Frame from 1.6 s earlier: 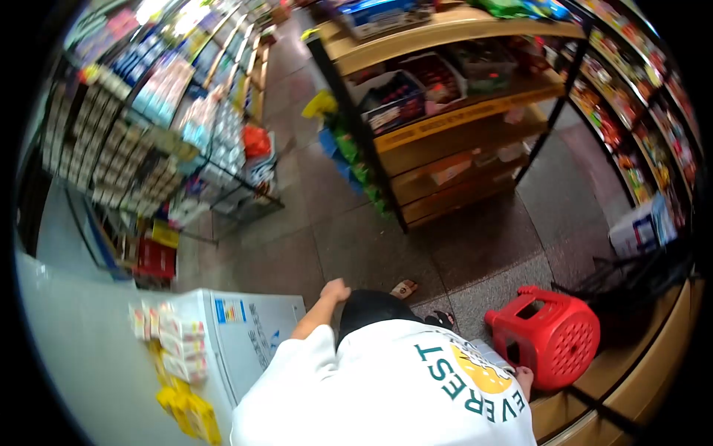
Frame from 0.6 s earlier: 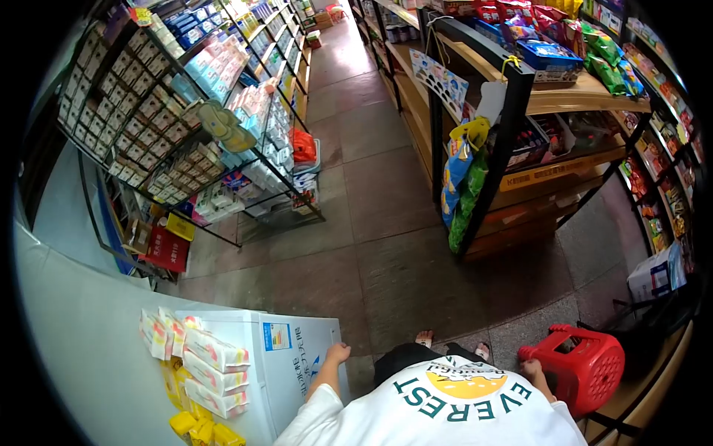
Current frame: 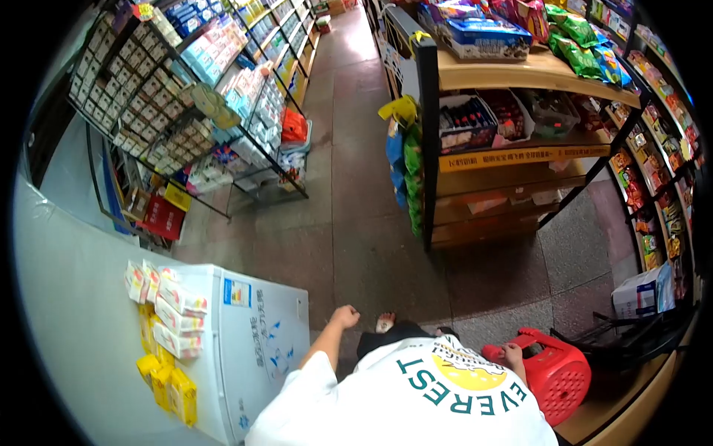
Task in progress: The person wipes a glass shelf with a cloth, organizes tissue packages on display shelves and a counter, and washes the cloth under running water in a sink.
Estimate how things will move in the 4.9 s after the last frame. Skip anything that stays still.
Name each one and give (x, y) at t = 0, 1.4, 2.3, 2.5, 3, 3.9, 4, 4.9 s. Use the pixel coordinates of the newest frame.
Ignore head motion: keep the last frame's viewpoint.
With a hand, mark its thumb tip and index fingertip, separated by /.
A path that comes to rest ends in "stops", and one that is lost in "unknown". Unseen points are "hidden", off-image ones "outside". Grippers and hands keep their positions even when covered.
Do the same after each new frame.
left hand: (358, 315)/(354, 312) (565, 209)/(559, 207) (599, 287)/(591, 293) (589, 329)/(583, 335) (537, 359)/(529, 362) (436, 418)/(438, 419) (424, 424)/(429, 424) (215, 442)/(215, 442)
right hand: (503, 346)/(503, 345) (603, 317)/(602, 319) (617, 214)/(615, 216) (599, 207)/(597, 209) (563, 222)/(561, 221) (333, 316)/(332, 314) (319, 328)/(319, 325) (146, 376)/(138, 369)

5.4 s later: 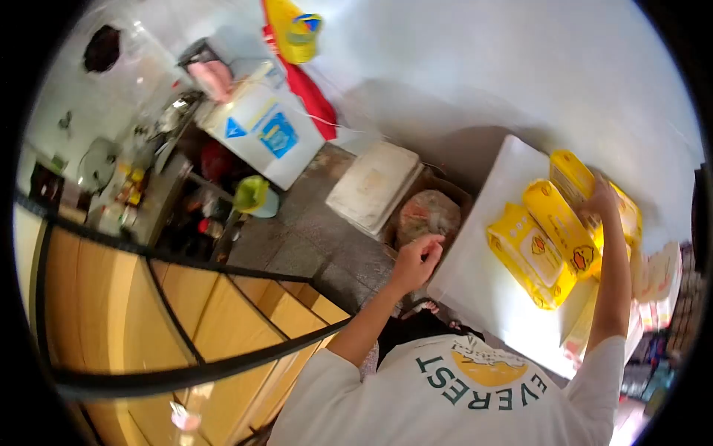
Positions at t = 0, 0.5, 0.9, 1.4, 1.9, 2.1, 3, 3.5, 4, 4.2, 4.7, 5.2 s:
yellow duck baby wipes pack: (575, 184) (580, 187) (522, 270) (511, 262) (607, 277) (629, 322) (660, 357) hidden hidden hidden hidden hidden
left hand: (440, 249)/(441, 239) (498, 239)/(505, 233) (500, 228)/(512, 232) (502, 248)/(510, 233) (604, 276)/(607, 268) (629, 330)/(630, 318) (655, 366)/(658, 362) (663, 313)/(660, 310) (679, 240)/(677, 236) (679, 208)/(677, 206) (679, 156)/(677, 156) (673, 153)/(672, 152)
right hand: (582, 207)/(594, 177) (604, 233)/(621, 199) (538, 301)/(542, 281) (566, 329)/(590, 313) (589, 412)/(602, 412) outside (623, 397)/(628, 390) (632, 354)/(632, 355) (671, 240)/(669, 237) (671, 215)/(669, 214) (671, 231)/(670, 234) (684, 221)/(683, 225)

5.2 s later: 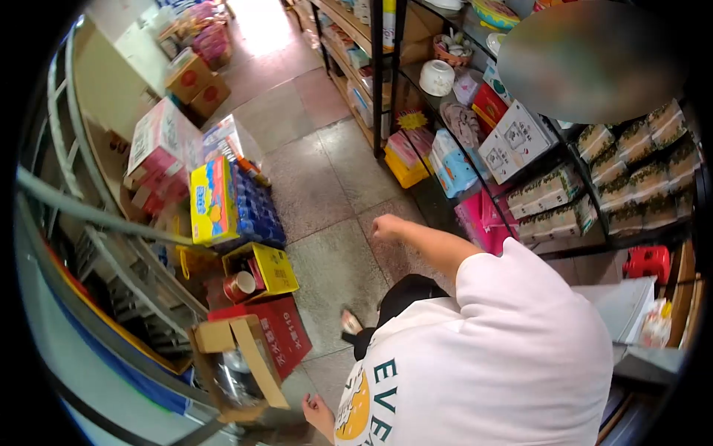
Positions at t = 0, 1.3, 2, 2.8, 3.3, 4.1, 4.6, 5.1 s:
small pinkish-grey cloth: (460, 123) (454, 116) (311, 345) (346, 393) (317, 389) (323, 414) outside outside
left hand: (317, 395)/(309, 393) (279, 171)/(279, 165) (346, 119)/(354, 116) (395, 293)/(407, 289) (419, 306)/(429, 302) (483, 373)/(489, 371) (419, 414)/(423, 406) (372, 429)/(377, 420)
right hand: (378, 236)/(377, 230) (450, 131)/(468, 112) (306, 338)/(318, 354) (339, 392)/(349, 400) (315, 389)/(315, 394) (325, 416)/(317, 418) outside outside

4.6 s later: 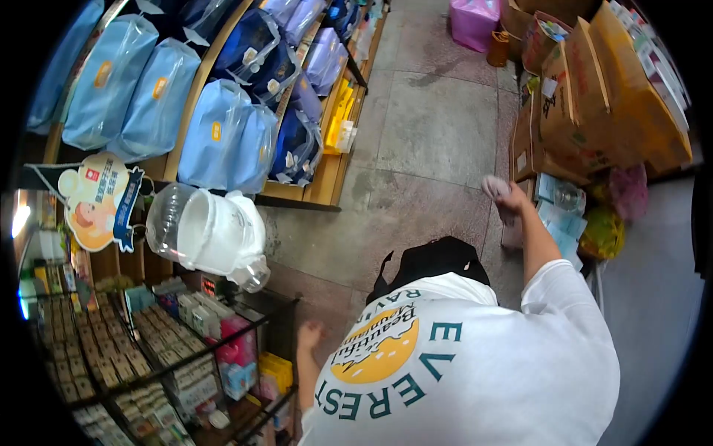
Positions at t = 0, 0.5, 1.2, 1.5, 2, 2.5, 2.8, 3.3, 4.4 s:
small pinkish-grey cloth: (497, 191) (504, 201) (412, 175) (472, 180) (485, 177) (457, 176) (449, 179) (391, 212) (246, 223)
left hand: (320, 324)/(317, 322) (376, 332)/(370, 330) (424, 361)/(425, 361) (420, 359)/(416, 358) (403, 361)/(404, 361) (433, 363)/(433, 365) (423, 367)/(425, 368) (384, 364)/(384, 362) (223, 316)/(226, 315)
right hand: (497, 202)/(508, 185) (494, 188)/(491, 184) (418, 183)/(409, 166) (469, 191)/(464, 174) (484, 192)/(481, 178) (466, 183)/(462, 170) (456, 185)/(454, 173) (393, 221)/(392, 214) (244, 230)/(251, 220)

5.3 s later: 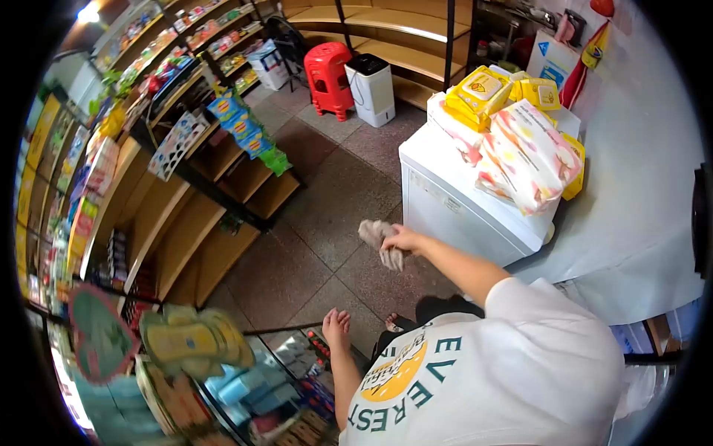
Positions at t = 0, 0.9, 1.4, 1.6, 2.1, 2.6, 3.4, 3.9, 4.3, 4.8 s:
small pinkish-grey cloth: (382, 242) (375, 84) (408, 78) (431, 76) (494, 52) (523, 81) (522, 47) (459, 3) outside outside
left hand: (335, 312)/(336, 310) (285, 168)/(286, 169) (329, 82)/(330, 84) (373, 63)/(374, 65) (428, 59)/(427, 62) (425, 61)/(422, 63) (476, 60)/(472, 61) (469, 48)/(468, 51) (440, 31)/(440, 34) outside
right hand: (384, 245)/(384, 232) (384, 78)/(381, 83) (417, 75)/(415, 76) (439, 72)/(437, 75) (500, 50)/(497, 54) (530, 77)/(528, 83) (520, 42)/(523, 49) (462, 2)/(458, 4) outside outside

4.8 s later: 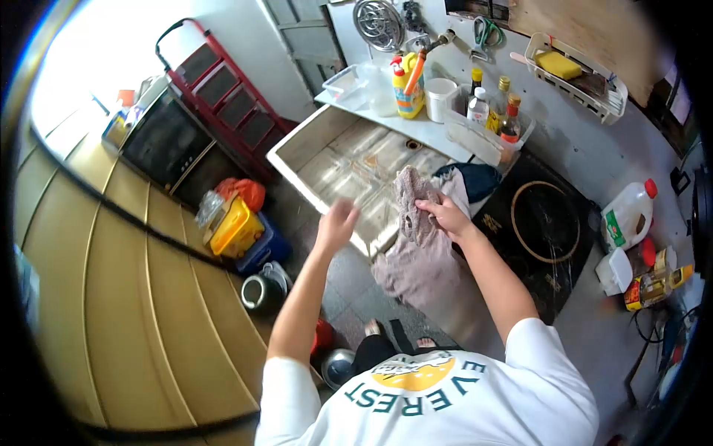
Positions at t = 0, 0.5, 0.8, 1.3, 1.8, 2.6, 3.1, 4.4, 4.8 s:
small pinkish-grey cloth: (416, 206) (392, 179) (396, 170) (392, 178) (378, 165) (381, 175) (379, 168) (376, 181) (384, 161)
metal faucet handle: (441, 39) (421, 36) (426, 40) hidden hidden hidden hidden hidden hidden
left hand: (358, 213)/(351, 208) (425, 42)/(418, 46) (397, 87)/(394, 93) (402, 152)/(401, 158) (396, 150)/(397, 151) (397, 155)/(396, 158) (379, 174)/(385, 158) (371, 174)/(368, 176) (380, 161)/(381, 168)
right hand: (419, 203)/(416, 192) (389, 172)/(397, 178) (394, 164)/(408, 167) (399, 167)/(407, 173) (399, 152)/(397, 157) (394, 164)/(395, 166) (378, 158)/(383, 160) (379, 179)/(389, 183) (384, 160)/(390, 158)

